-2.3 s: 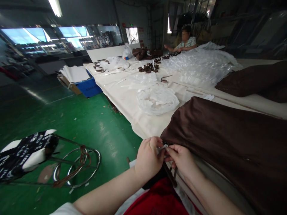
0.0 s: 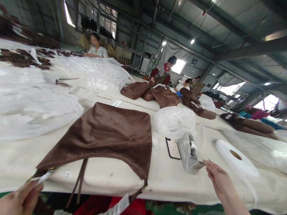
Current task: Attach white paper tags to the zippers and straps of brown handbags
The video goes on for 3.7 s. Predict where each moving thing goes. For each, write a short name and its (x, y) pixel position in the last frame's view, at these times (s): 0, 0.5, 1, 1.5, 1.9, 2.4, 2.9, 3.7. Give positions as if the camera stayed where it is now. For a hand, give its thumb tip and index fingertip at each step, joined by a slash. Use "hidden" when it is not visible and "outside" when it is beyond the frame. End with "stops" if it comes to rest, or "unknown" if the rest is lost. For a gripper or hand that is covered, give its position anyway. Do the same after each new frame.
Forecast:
brown leather handbag: hidden hidden (119, 133) (101, 135) (99, 137) (102, 139) (103, 139) (107, 140)
right hand: (205, 163)/(204, 163) (202, 173)/(204, 176) unknown

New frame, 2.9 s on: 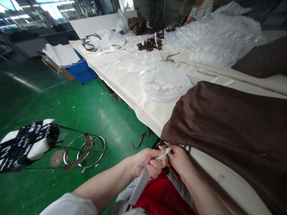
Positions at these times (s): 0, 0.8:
white paper sleeve: (147, 171) (144, 156)
left hand: (166, 152)/(163, 163) (162, 160)/(166, 150)
right hand: (160, 148)/(160, 152) (166, 150)/(166, 161)

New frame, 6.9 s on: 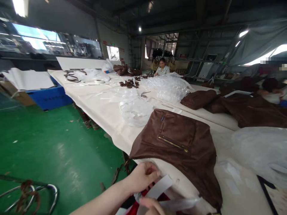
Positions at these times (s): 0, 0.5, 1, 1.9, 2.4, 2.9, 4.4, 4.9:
white paper sleeve: (155, 191) (150, 204) (140, 160) (152, 183) (142, 169) (147, 179) (155, 173) (163, 177)
left hand: (163, 173)/(159, 176) (165, 197)/(161, 195) (163, 150)/(161, 151) (177, 173)/(169, 175) (158, 170)/(152, 170) (159, 181)/(154, 184) (172, 169)/(164, 173) (177, 166)/(162, 171)

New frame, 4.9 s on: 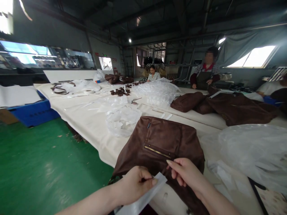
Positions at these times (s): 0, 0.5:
left hand: (159, 180)/(143, 189) (162, 174)/(149, 183)
right hand: (166, 160)/(167, 170) (176, 164)/(169, 161)

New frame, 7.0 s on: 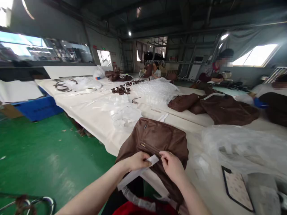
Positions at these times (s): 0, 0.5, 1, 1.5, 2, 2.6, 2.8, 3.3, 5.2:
white paper sleeve: (138, 171) (142, 174) (145, 176) (145, 173) (146, 172) (157, 160) (159, 160) (145, 178) (142, 176)
left hand: (151, 166)/(149, 169) (156, 162)/(150, 167) (159, 161)/(155, 169) (158, 158)/(155, 166) (159, 155)/(158, 162) (159, 160)/(158, 161) (159, 167)/(160, 165) (158, 155)/(157, 166) (156, 163)/(156, 169)
right hand: (165, 158)/(159, 155) (166, 159)/(161, 156) (167, 161)/(160, 156) (166, 160)/(162, 151) (164, 161)/(161, 164) (160, 159)/(158, 164) (160, 159)/(160, 166) (160, 157)/(160, 167) (213, 191)/(212, 192)

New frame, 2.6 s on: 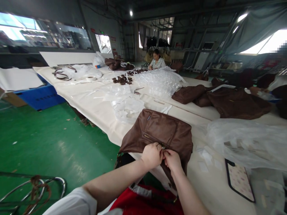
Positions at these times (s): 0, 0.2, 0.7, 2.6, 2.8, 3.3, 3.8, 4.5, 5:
white paper sleeve: (160, 150) (162, 151) (148, 167) (145, 165) (145, 166) (144, 169) (145, 170) (153, 160) (152, 163)
left hand: (162, 151)/(160, 152) (162, 157)/(163, 155) (161, 146)/(160, 156) (159, 154)/(159, 158) (158, 155)/(160, 159) (159, 156)/(160, 160) (163, 152)/(159, 158) (160, 154)/(161, 159) (158, 165)/(162, 155)
right hand: (163, 150)/(161, 155) (163, 150)/(163, 156) (163, 149)/(163, 157) (217, 183)/(215, 183) (174, 156)/(173, 159) (161, 151)/(162, 157) (161, 156)/(160, 158) (162, 156)/(161, 159) (164, 154)/(162, 163)

